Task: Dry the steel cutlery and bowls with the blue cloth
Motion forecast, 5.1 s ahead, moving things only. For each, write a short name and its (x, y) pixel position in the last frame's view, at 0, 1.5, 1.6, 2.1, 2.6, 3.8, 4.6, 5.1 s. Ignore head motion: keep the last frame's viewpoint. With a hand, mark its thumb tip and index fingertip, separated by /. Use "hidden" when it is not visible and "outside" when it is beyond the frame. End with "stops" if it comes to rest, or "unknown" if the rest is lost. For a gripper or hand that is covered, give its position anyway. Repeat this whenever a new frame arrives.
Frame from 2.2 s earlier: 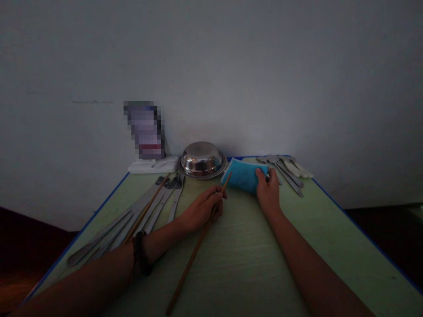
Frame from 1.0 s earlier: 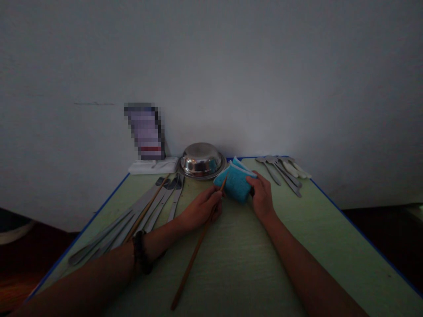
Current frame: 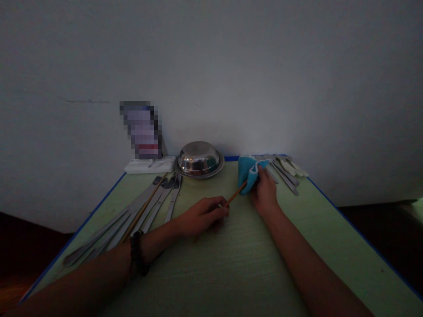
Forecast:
blue cloth: (251, 173) (231, 176) (231, 176) (239, 176) (230, 179) (230, 180) (228, 173) (210, 161)
wooden chopstick: (235, 195) (237, 184) (237, 184) (237, 191) (239, 183) (238, 183) (236, 172) (218, 158)
left hand: (230, 210)/(224, 219) (229, 203)/(225, 213) (229, 203)/(225, 212) (229, 204)/(222, 218) (229, 203)/(222, 216) (229, 204)/(222, 217) (226, 196)/(220, 214) (220, 192)/(210, 210)
right hand: (258, 166)/(252, 170) (240, 172)/(233, 175) (241, 172)/(233, 175) (249, 168)/(241, 169) (238, 172)/(230, 174) (238, 172)/(230, 176) (233, 163)/(229, 170) (213, 146)/(213, 158)

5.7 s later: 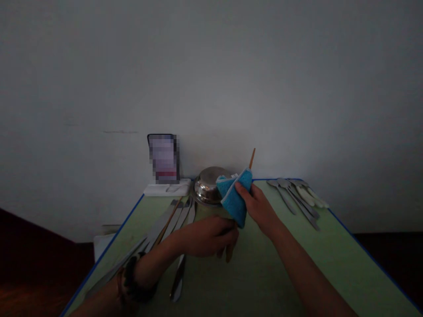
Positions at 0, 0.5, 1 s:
blue cloth: (235, 195) (251, 204) (263, 213)
wooden chopstick: (244, 194) (261, 203) (258, 211)
left hand: (240, 235)/(232, 252) (252, 243)/(247, 261) (244, 242)/(243, 251)
right hand: (238, 183)/(235, 191) (249, 197)/(248, 200) (277, 211)/(272, 206)

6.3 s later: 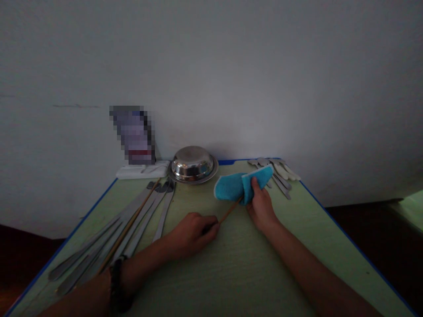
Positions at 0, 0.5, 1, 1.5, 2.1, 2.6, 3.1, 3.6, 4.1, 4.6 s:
blue cloth: hidden (254, 200) (280, 239) (306, 229) (272, 230) (219, 222) (210, 224) (211, 225) (217, 220) (237, 189)
wooden chopstick: (233, 207) (234, 183) (248, 185) (252, 189) (255, 178) (257, 191) stops
wooden chopstick: (131, 222) (131, 222) (131, 222) (131, 222) (131, 222) (131, 222) (126, 226) (124, 231) (127, 214) (206, 202)
left hand: (220, 227)/(211, 240) (224, 207)/(216, 221) (254, 195)/(242, 199) (250, 194)/(247, 193) (246, 201)/(251, 193) (182, 214)/(188, 209) (139, 211)/(131, 215) (141, 220)/(131, 222) (139, 203)/(138, 204) (202, 208)/(202, 213)

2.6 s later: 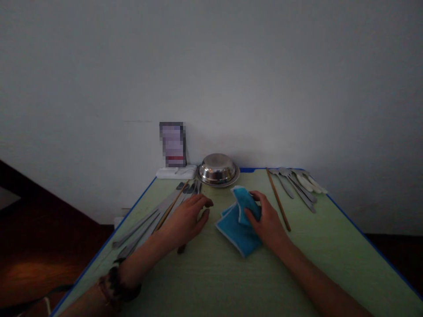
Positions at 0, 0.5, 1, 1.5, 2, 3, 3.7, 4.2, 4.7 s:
blue cloth: (240, 224) (232, 224) (233, 226) (239, 222) (259, 193) (253, 198) (266, 195) (269, 189) (247, 201)
wooden chopstick: (169, 210) (164, 215) (162, 220) (167, 205) (231, 201) (250, 216) (259, 211) (261, 210) (258, 208)
left hand: (209, 210)/(214, 208) (174, 204)/(166, 207) (174, 212)/(166, 213) (176, 198)/(174, 198) (228, 207)/(227, 212) (243, 228)/(243, 238) stops
right hand: (247, 208)/(250, 193) (236, 223)/(238, 203) (245, 213)/(240, 205) (255, 200)/(250, 202) (273, 200)/(254, 189) (266, 198)/(259, 198) (278, 192)/(276, 196) (287, 187)/(280, 189) (259, 197)/(253, 200)

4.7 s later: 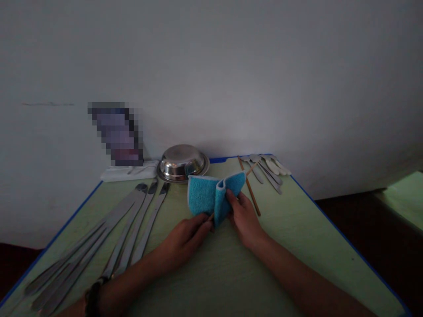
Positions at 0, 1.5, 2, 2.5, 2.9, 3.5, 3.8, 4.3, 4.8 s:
blue cloth: (215, 196) (214, 197) (214, 198) (214, 197) (243, 175) (226, 188) (220, 193) (233, 180) (230, 163)
wooden chopstick: (227, 202) (226, 203) (226, 202) (227, 200) (229, 203) (226, 205) (225, 204) (225, 199) (216, 191)
left hand: (212, 225)/(212, 237) (212, 226)/(211, 237) (213, 225)/(210, 237) (212, 225)/(211, 235) (208, 225)/(208, 237) (209, 226)/(209, 237) (209, 224)/(210, 235) (204, 218)/(203, 231) (202, 208)/(196, 227)
right hand: (227, 190)/(223, 193) (227, 191)/(221, 197) (226, 192)/(221, 196) (228, 189)/(223, 195) (259, 171)/(255, 173) (240, 181)/(236, 184) (233, 186)/(229, 189) (246, 174)/(242, 178) (240, 157)/(236, 160)

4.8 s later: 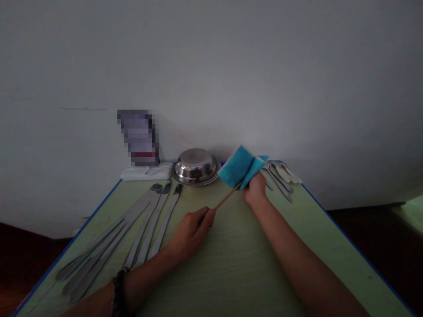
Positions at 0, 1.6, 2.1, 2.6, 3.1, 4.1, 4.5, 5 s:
blue cloth: (243, 168) (251, 169) (248, 175) (268, 166) (241, 175) (249, 173) (247, 173) (243, 188)
wooden chopstick: (229, 195) (235, 195) (235, 196) (238, 201) (229, 197) (233, 194) (234, 194) (241, 198)
left hand: (216, 211)/(210, 228) (219, 217)/(214, 233) (220, 218)/(216, 232) (219, 220)/(213, 239) (217, 216)/(212, 234) (217, 216)/(218, 224) (219, 219)/(223, 221) (219, 222)/(223, 228)
right hand: (252, 162)/(249, 165) (260, 161)/(254, 163) (258, 166)/(254, 168) (274, 159)/(270, 160) (252, 163)/(248, 168) (257, 160)/(253, 168) (255, 161)/(252, 166) unknown

